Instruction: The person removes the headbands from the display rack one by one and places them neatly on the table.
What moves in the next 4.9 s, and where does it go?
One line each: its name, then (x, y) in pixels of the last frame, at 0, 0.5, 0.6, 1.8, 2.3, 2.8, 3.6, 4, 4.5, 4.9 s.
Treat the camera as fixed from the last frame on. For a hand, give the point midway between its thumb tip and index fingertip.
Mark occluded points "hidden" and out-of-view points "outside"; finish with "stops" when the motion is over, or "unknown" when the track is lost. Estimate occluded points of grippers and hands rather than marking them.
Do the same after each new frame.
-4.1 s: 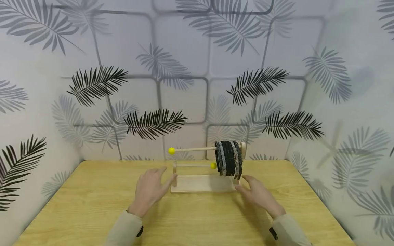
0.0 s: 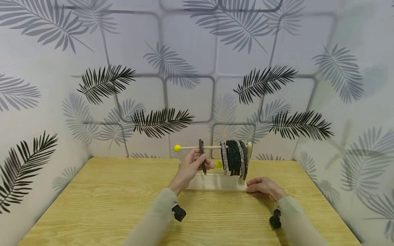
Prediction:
dark gray beaded headband: (202, 154) (195, 154) (194, 154) (179, 150) (176, 149) (168, 152) (160, 155) (155, 157) (145, 158) (138, 162)
left hand: (206, 152) (199, 153) (196, 153) (181, 149) (177, 147) (172, 152) (166, 157) (160, 158) (153, 161) (148, 165)

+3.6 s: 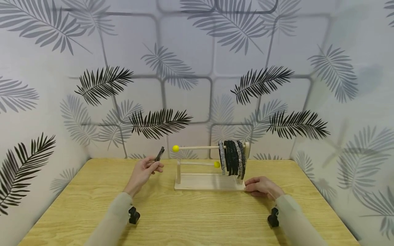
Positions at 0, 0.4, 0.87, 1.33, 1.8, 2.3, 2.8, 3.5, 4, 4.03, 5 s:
dark gray beaded headband: (158, 156) (153, 158) (143, 159) (136, 163) (133, 166) (123, 165) (113, 166) (103, 167) (102, 167) stops
left hand: (164, 157) (158, 159) (152, 162) (146, 166) (142, 168) (134, 169) (125, 169) (116, 173) (114, 171) (114, 171) (113, 167)

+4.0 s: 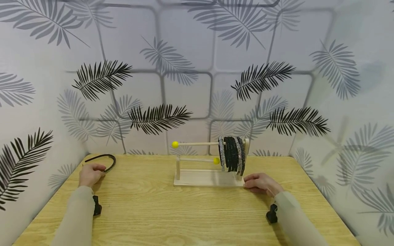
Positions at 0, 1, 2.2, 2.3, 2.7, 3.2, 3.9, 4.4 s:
left hand: (113, 167) (112, 163) (134, 155) (137, 155) (148, 154) (166, 159) (181, 160) (190, 159)

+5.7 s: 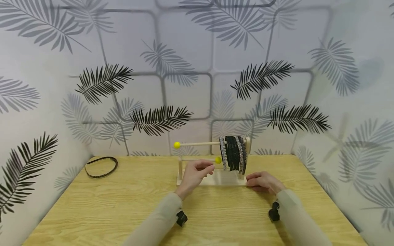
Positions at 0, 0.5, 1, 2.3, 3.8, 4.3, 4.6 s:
silver beaded black headband: (223, 150) (223, 150) (223, 150) (219, 151) (198, 150) (191, 149) (187, 148)
left hand: (213, 162) (219, 161) (223, 158) (224, 154) (200, 151) (192, 148) (187, 146)

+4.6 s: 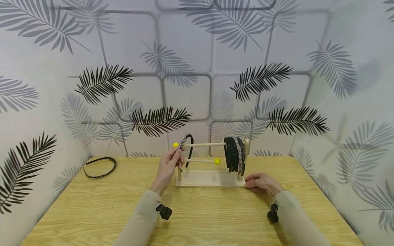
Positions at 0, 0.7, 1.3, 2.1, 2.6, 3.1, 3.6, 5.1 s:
silver beaded black headband: (186, 149) (181, 148) (178, 147) (173, 151) (166, 150) (161, 152) (159, 156) (144, 165)
left hand: (186, 147) (178, 144) (174, 145) (174, 150) (171, 154) (167, 156) (166, 159) (155, 168)

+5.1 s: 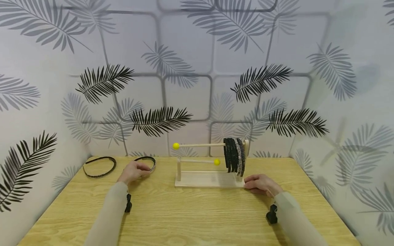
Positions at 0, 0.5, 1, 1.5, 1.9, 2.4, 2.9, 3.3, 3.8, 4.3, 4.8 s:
silver beaded black headband: (143, 165) (136, 164) (131, 164) stops
left hand: (155, 168) (151, 168) (148, 168) (148, 167) (148, 166) (149, 162) (154, 155) (163, 153) (172, 153) (177, 151) (188, 154)

